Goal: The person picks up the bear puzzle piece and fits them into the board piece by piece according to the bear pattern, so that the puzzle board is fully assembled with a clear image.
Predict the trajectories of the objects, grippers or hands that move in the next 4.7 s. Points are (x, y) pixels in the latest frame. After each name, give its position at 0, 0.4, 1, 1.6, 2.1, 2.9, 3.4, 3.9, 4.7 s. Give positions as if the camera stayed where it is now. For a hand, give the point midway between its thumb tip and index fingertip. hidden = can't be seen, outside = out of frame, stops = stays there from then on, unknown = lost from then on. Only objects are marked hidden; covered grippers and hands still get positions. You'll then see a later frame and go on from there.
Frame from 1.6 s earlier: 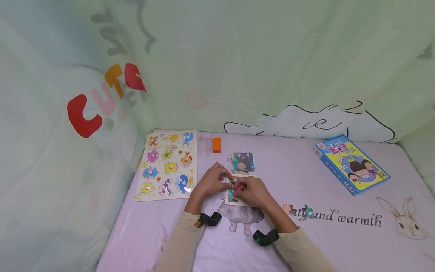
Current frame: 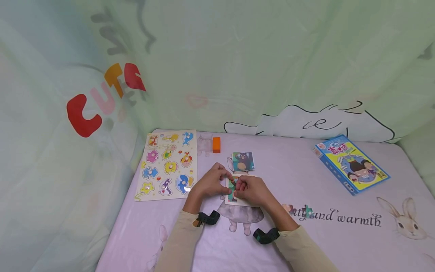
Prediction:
right hand: (246, 191) (247, 192) (248, 192) (247, 193) (246, 195) (278, 193) (294, 203) (299, 207) (298, 206)

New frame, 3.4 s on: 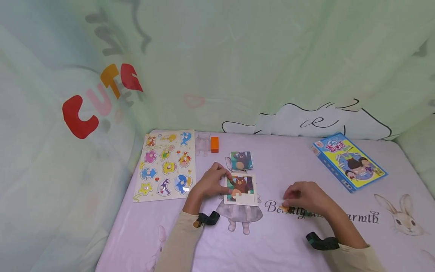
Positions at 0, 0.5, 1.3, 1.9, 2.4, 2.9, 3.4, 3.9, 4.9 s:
orange-brown bear puzzle piece: (285, 207) (285, 207) (283, 204) (267, 198) (251, 193) (242, 194) stops
right hand: (292, 201) (297, 206) (297, 204) (280, 196) (265, 191) (257, 193) (254, 194) stops

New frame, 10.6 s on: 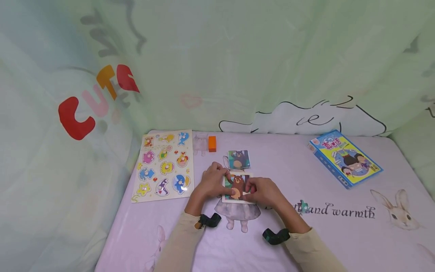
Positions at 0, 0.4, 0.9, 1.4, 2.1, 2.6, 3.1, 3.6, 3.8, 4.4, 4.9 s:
teal and dark corner puzzle piece: (302, 206) (302, 206) (302, 206) (302, 206) (302, 206) (303, 206) (301, 203) (298, 200) (292, 196) (252, 192) (247, 193)
right hand: (255, 195) (255, 196) (255, 195) (260, 191) (298, 192) (313, 201) (312, 203) (307, 202) (300, 198) (265, 187) (260, 189)

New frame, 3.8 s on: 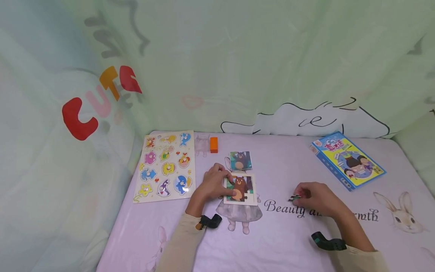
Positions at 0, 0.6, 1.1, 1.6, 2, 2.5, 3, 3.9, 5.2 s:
teal and dark corner puzzle piece: (294, 198) (254, 194) (249, 195) (249, 196) (249, 197) (249, 196) (249, 196) (250, 195) hidden
right hand: (303, 200) (267, 188) (262, 190) (259, 192) (261, 190) (262, 191) (262, 192) (260, 194) unknown

